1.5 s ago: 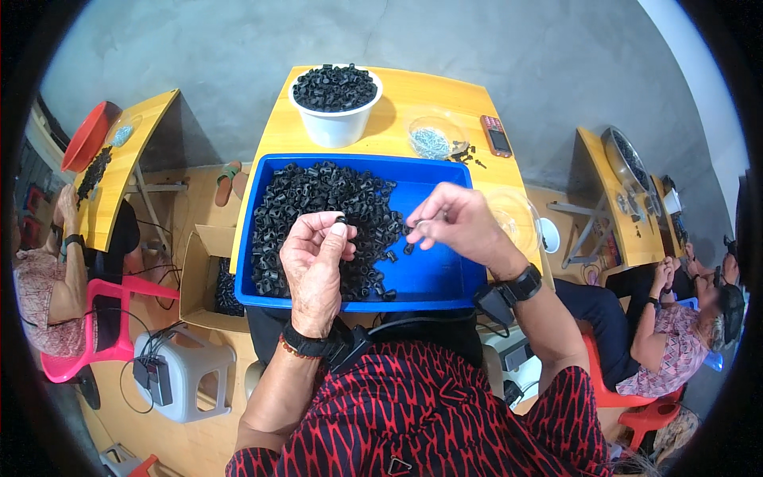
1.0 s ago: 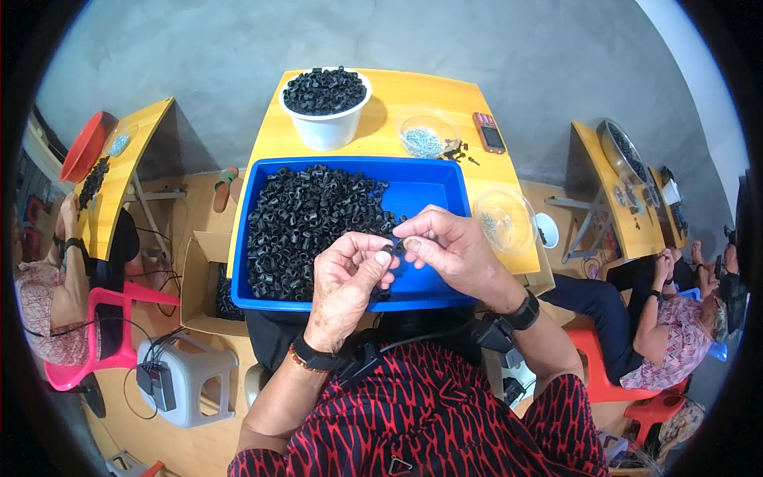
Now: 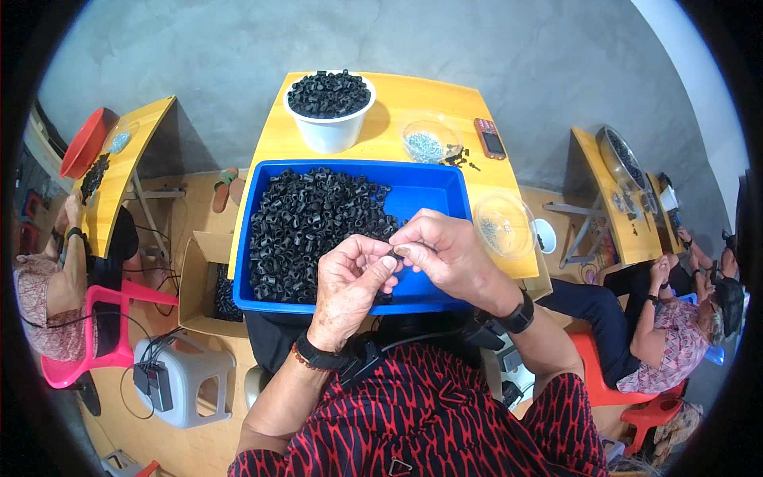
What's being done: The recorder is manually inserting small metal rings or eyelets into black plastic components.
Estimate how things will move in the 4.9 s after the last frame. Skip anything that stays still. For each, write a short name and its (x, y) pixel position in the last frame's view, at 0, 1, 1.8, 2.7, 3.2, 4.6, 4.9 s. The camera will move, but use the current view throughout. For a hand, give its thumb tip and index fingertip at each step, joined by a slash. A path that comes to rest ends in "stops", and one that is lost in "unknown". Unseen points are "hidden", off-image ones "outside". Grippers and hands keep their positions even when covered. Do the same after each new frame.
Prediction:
small black plastic clip part: (392, 256) (393, 257) hidden (184, 230) hidden hidden hidden
left hand: (392, 259)/(391, 250) (387, 256)/(391, 257) (391, 261)/(391, 264) (187, 239)/(179, 232) (206, 244)/(196, 233) (397, 257)/(391, 252) (396, 260)/(393, 253)
right hand: (404, 247)/(402, 243) (386, 280)/(397, 257) (389, 274)/(394, 243) (411, 257)/(406, 253) (406, 254)/(405, 240) (498, 222)/(494, 220) (498, 222)/(495, 221)

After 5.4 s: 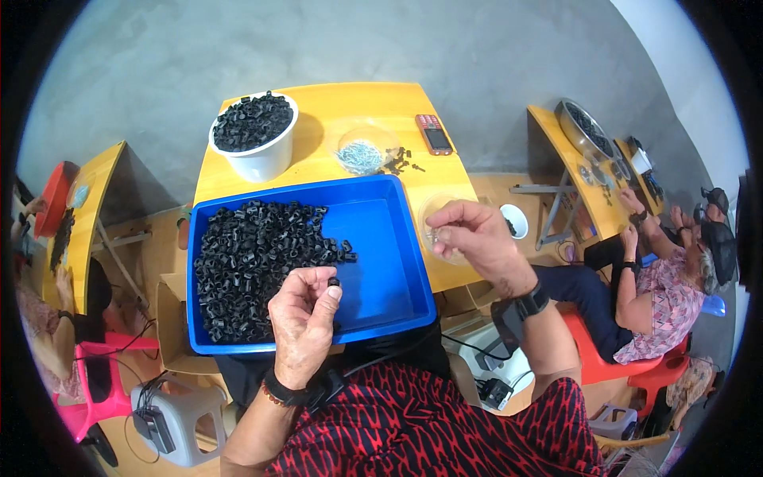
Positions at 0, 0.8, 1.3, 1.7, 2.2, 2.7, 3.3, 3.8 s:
small metal ring: (432, 230) (356, 264) (364, 264) (369, 260) (357, 271) (358, 279) (349, 281) (352, 278)
right hand: (440, 230)/(432, 225) (362, 272)/(360, 259) (374, 265)/(365, 249) (380, 259)/(373, 244) (372, 271)/(363, 259) (370, 283)/(365, 268) (356, 286)/(353, 275) (359, 282)/(355, 272)

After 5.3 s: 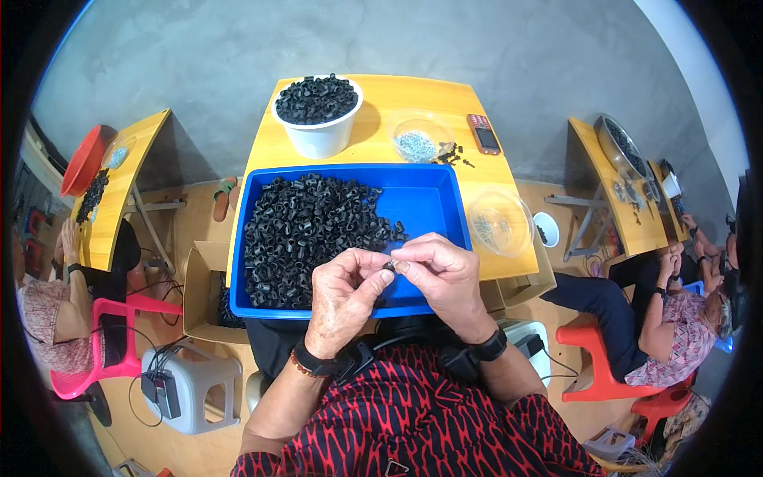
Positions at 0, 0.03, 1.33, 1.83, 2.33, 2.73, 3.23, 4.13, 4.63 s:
small black plastic clip part: (389, 267) (389, 267) (314, 230) (320, 230) (361, 245) (376, 256) (376, 256) (375, 255) (371, 251)
small black plastic clip part: hidden hidden hidden hidden (416, 210) (383, 254) (382, 253) (378, 258) hidden
left hand: (389, 276)/(385, 265) (389, 275)/(385, 264) (315, 234)/(310, 226) (321, 235)/(316, 226) (361, 251)/(359, 239) (377, 260)/(376, 250) (377, 262)/(376, 253) (372, 259)/(373, 252) (365, 251)/(370, 254)
right hand: (399, 263)/(399, 255) (400, 263)/(398, 256) (390, 263)/(382, 255) (380, 268)/(380, 261) (420, 209)/(416, 207) (391, 248)/(387, 244) (392, 253)/(385, 245) (386, 254)/(380, 246) (373, 277)/(373, 240)

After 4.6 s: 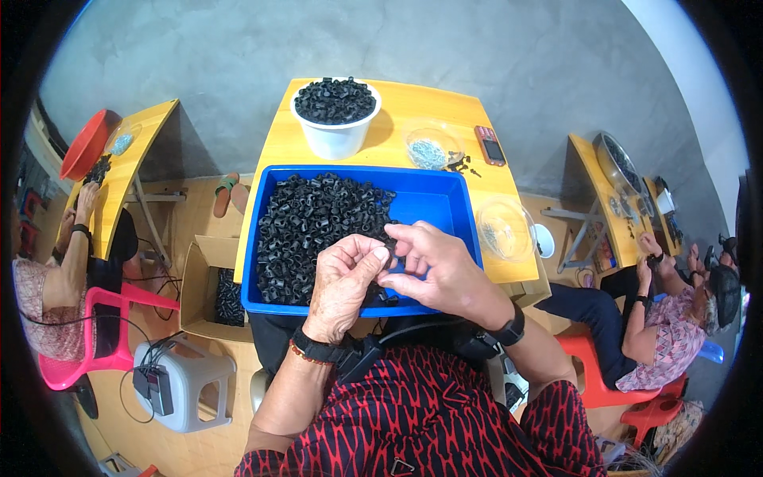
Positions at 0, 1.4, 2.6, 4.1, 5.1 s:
small black plastic clip part: (389, 250) (392, 252) (363, 241) hidden hidden
left hand: (383, 250)/(386, 253) (391, 259)/(389, 263) (355, 239)/(356, 242) (380, 248)/(375, 243) (379, 251)/(377, 239)
right hand: (391, 275)/(392, 239) (393, 271)/(393, 234) (398, 257)/(402, 237) (435, 258)/(435, 247) (494, 222)/(494, 224)

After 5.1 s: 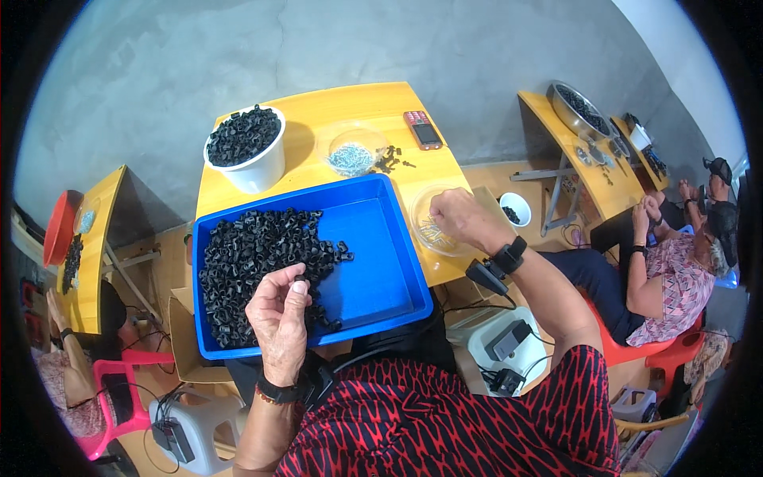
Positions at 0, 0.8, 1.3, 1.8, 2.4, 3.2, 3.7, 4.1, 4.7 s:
small black plastic clip part: (300, 278) (306, 279) (320, 283) (323, 281) (331, 285) (330, 284) (300, 280) (311, 281) (311, 288)
small metal ring: hidden (406, 227) (338, 265) (336, 271) (335, 280) (336, 279) (311, 287) (313, 283) hidden
left hand: (302, 282)/(301, 269) (309, 285)/(305, 270) (324, 288)/(317, 275) (326, 290)/(320, 275) (334, 295)/(331, 279) (330, 293)/(328, 280) (293, 280)/(293, 272) (303, 285)/(302, 276) (306, 291)/(301, 287)
right hand: (439, 212)/(441, 213) (410, 223)/(408, 219) (347, 265)/(344, 258) (345, 272)/(342, 265) (346, 277)/(341, 269) (344, 281)/(341, 274) (321, 285)/(320, 278) (326, 278)/(319, 273) (333, 287)/(319, 285)

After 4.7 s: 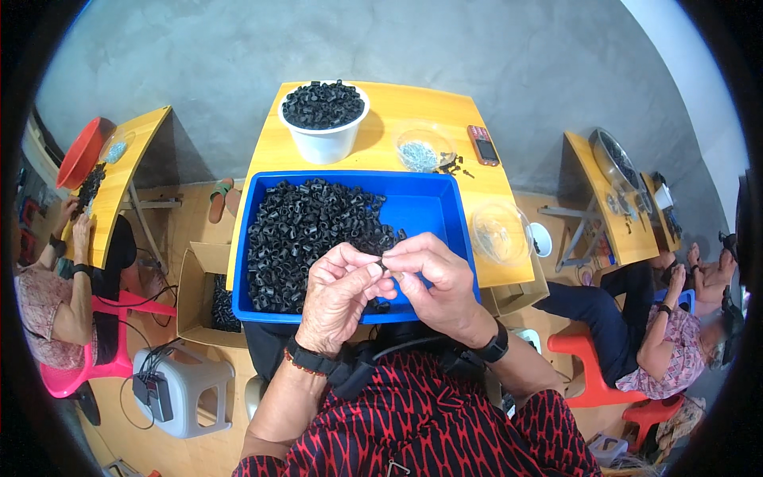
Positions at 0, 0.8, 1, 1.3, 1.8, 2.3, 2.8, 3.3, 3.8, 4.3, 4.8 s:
small black plastic clip part: (380, 265) (324, 234) (324, 235) (328, 234) (360, 247) (362, 247) (365, 250) stops
small black plastic clip part: hidden hidden hidden hidden (381, 240) (369, 239) (369, 244) (369, 247) (369, 257) hidden hidden
left hand: (375, 266)/(370, 262) (319, 239)/(321, 227) (319, 239)/(321, 227) (322, 238)/(325, 226) (358, 251)/(359, 240) (361, 252)/(362, 242) (363, 256)/(364, 245) (365, 258)/(364, 248) (359, 251)/(361, 252) (364, 251)/(366, 253) (366, 252)/(366, 254)
right hand: (402, 268)/(393, 263) (400, 255)/(392, 246) (397, 258)/(392, 251) (403, 257)/(400, 252) (392, 241)/(381, 229) (380, 239)/(369, 229) (379, 245)/(369, 235) (377, 248)/(369, 239) (378, 257)/(366, 239) (371, 275)/(368, 248) (370, 277)/(370, 239)

